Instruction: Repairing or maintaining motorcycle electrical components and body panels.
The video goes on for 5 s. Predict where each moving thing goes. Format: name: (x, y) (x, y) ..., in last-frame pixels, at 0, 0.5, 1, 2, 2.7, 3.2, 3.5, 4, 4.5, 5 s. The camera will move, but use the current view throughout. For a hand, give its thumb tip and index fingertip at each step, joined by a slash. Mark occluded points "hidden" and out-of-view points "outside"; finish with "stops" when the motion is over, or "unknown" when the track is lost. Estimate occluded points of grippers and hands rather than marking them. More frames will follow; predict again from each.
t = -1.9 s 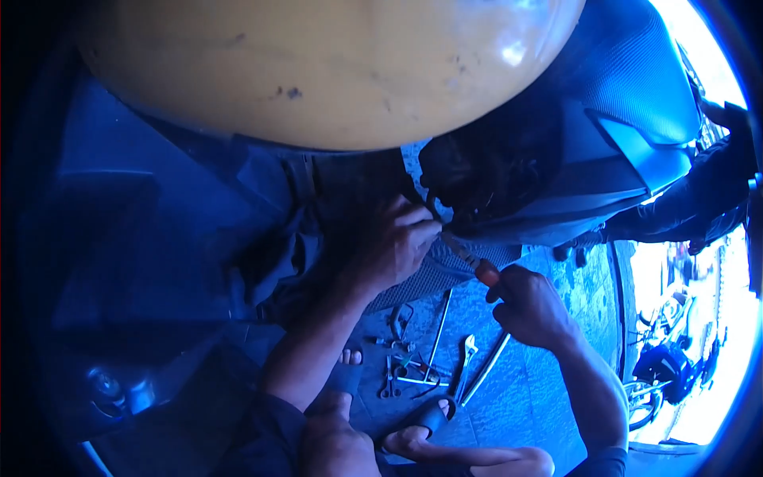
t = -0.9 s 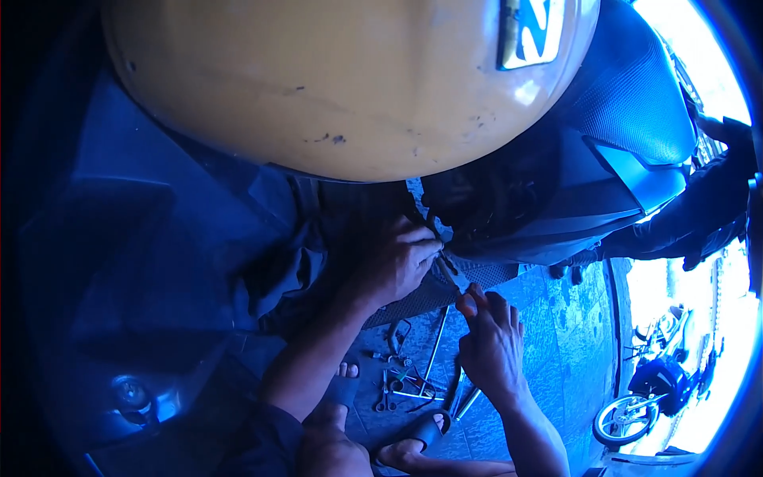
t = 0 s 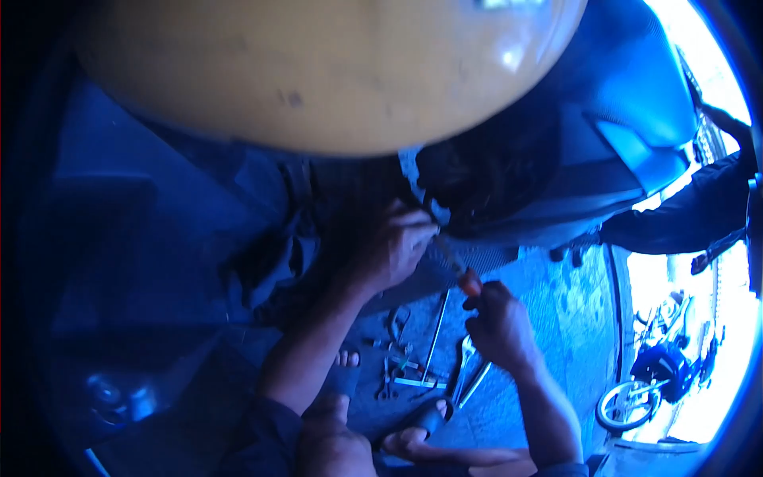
orange-handled pliers: (466, 278) (456, 307) (386, 414) (393, 392) (437, 271) (440, 267) (438, 265) (429, 351) (407, 373) (391, 388)
thin green and black wires: (435, 223) (432, 230) (424, 229) (409, 218) (405, 217) (409, 217) (407, 217) (403, 214) hidden hidden
left hand: (426, 241)/(436, 230) (424, 237)/(428, 231) (416, 225)/(420, 229) (413, 222)/(415, 221) (404, 220)/(404, 217) (408, 222)/(408, 218) (405, 223)/(405, 220) (397, 221)/(392, 217) (386, 208)/(384, 204) (378, 195)/(375, 190)
right hand: (480, 321)/(471, 300) (472, 353)/(450, 344) (378, 425)/(379, 421) (390, 412)/(385, 398) (437, 314)/(424, 305) (440, 308)/(425, 294) (442, 303)/(431, 295) (424, 371)/(418, 379) (370, 404)/(372, 399) (494, 387)/(491, 379)

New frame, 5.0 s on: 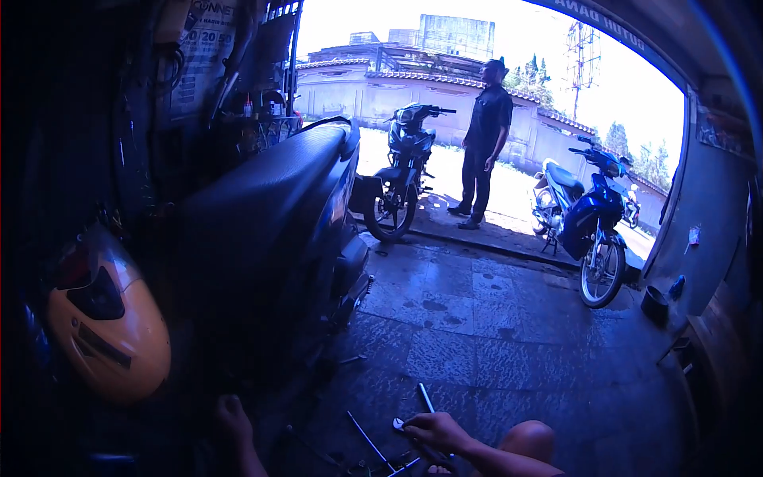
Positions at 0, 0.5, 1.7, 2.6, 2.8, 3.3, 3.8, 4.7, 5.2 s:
thin green and black wires: hidden hidden hidden hidden (243, 399) (243, 399) (236, 397) (229, 391) (229, 391)
left hand: (232, 398)/(231, 396) (222, 396)/(217, 393) (247, 389)/(241, 386) (239, 415)/(235, 413) (242, 406)/(238, 404) (246, 411)/(243, 407) (244, 410)/(233, 398) outside outside
right hand: (406, 432)/(405, 428) (495, 396)/(491, 398) (492, 415)/(489, 412) (474, 436)/(470, 426) (484, 422)/(480, 415) (415, 473)/(415, 471) outside outside outside

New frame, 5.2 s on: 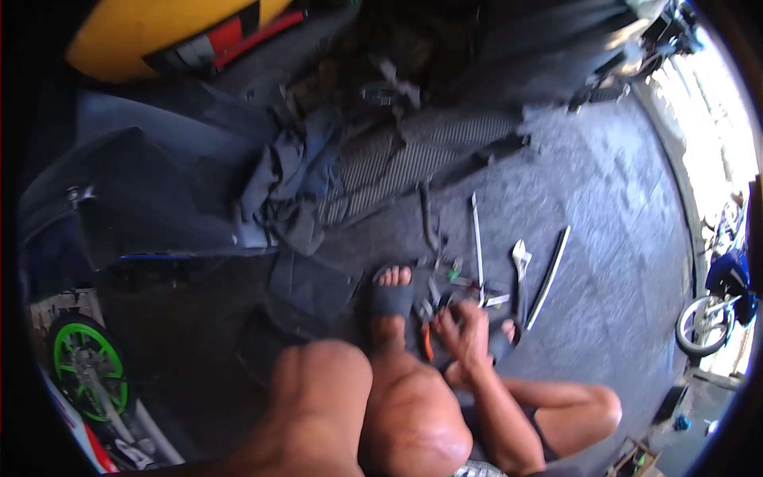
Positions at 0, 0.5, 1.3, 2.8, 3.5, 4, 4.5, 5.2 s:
roll of black electrical tape: (453, 314) (469, 302) (628, 367) (584, 315) (449, 246) (492, 322) (562, 319) (557, 339)
right hand: (439, 314)/(445, 315) (460, 309)/(466, 304) (601, 370)/(619, 357) (562, 333)/(583, 307) (430, 261)/(436, 233) (486, 349)/(481, 331) (546, 329)/(549, 318) (526, 354)/(545, 327)

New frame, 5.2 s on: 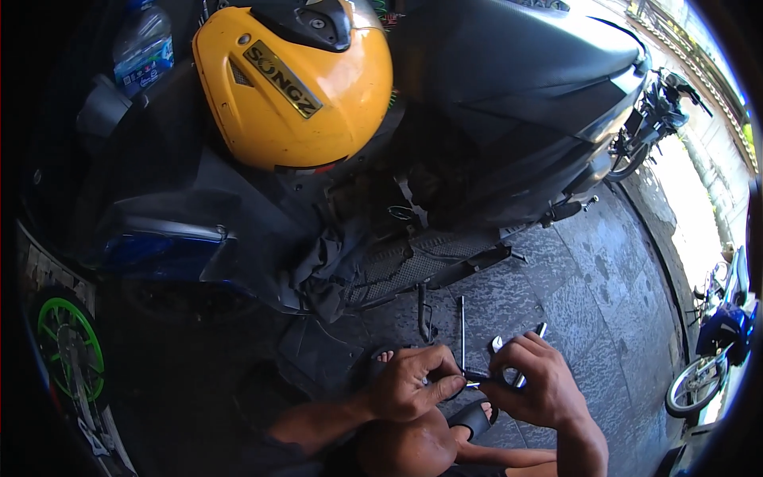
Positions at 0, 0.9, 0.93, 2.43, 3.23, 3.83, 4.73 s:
roll of black electrical tape: (507, 378) (464, 396) (466, 395) (434, 362) stops
strip of black electrical tape: (473, 377) hidden hidden (408, 245) (417, 210) stops
left hand: (458, 382)/(452, 381) (445, 433)/(427, 420) (441, 443)/(423, 431) (398, 254)/(411, 229) (411, 217)/(416, 209) (415, 215)/(418, 209) (411, 211)/(422, 213)
right hand: (486, 389)/(498, 371) (449, 431)/(468, 410) (451, 444)/(466, 425) (419, 246)/(418, 250) (431, 208)/(428, 205) (423, 211)/(427, 201) (426, 204)/(423, 197)

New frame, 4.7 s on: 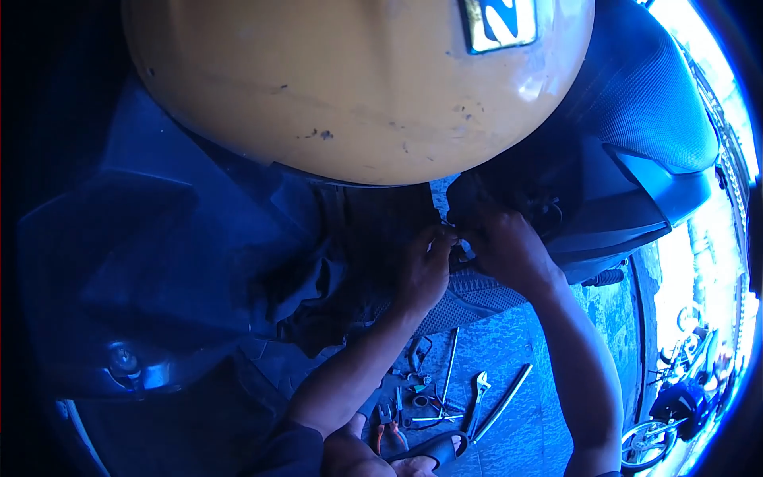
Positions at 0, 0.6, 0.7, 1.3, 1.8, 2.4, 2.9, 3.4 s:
left hand: (446, 234)/(458, 239) (444, 232)/(449, 235) (442, 231)/(448, 234) (434, 243)/(442, 243) (429, 239)/(442, 232) (434, 241)/(445, 238) (430, 245)/(446, 240) (435, 240)/(448, 238)
right hand: (469, 232)/(465, 220) (466, 231)/(467, 223) (465, 236)/(466, 228) (452, 243)/(450, 235) (455, 234)/(450, 230) (454, 253)/(458, 243) (447, 254)/(455, 240) (454, 251)/(455, 240)

